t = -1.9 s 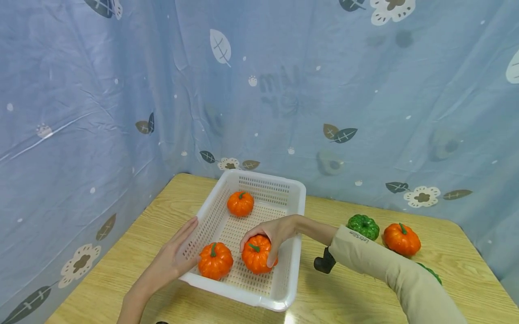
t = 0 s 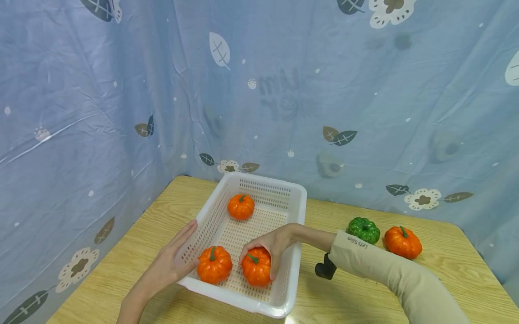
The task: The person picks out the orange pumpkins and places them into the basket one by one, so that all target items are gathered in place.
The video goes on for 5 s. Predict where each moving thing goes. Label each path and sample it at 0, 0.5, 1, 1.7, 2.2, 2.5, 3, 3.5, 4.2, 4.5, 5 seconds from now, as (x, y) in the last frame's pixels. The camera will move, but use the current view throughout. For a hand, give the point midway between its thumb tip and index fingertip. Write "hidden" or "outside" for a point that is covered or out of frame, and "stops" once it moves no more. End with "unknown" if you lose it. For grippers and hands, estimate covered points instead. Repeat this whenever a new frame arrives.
large orange pumpkin: (259, 267) (261, 274) (261, 276) stops
right hand: (257, 273) (260, 279) (260, 278) (258, 272) (262, 261) (267, 247) (293, 226) (352, 223) (431, 232) (434, 234) (423, 233)

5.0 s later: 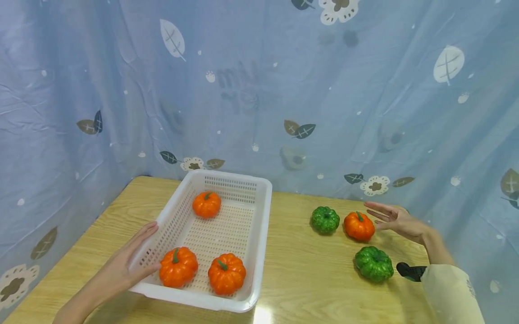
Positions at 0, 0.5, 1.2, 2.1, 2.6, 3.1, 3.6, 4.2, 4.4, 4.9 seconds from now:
small orange pumpkin: (358, 227) (358, 227) (364, 228) (375, 223) (371, 228) (360, 230) (342, 233) (319, 228) (312, 224) (295, 206)
right hand: (376, 216) (366, 222) (365, 224) (376, 219) (371, 220) (359, 222) (341, 226) (322, 222) (314, 221) (297, 201)

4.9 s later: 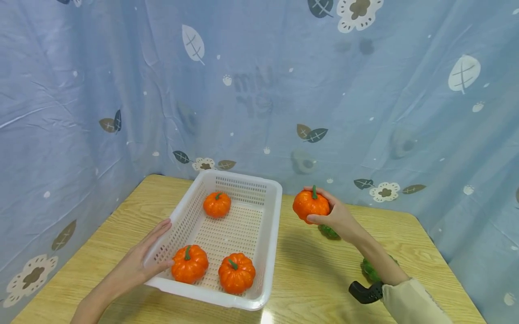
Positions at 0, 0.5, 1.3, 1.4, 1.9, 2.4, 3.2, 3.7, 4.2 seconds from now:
small orange pumpkin: (311, 206) (290, 194) (259, 198) (257, 199) (251, 208) (252, 214) (250, 219) stops
right hand: (307, 204) (287, 193) (258, 199) (257, 200) (251, 210) (253, 217) stops

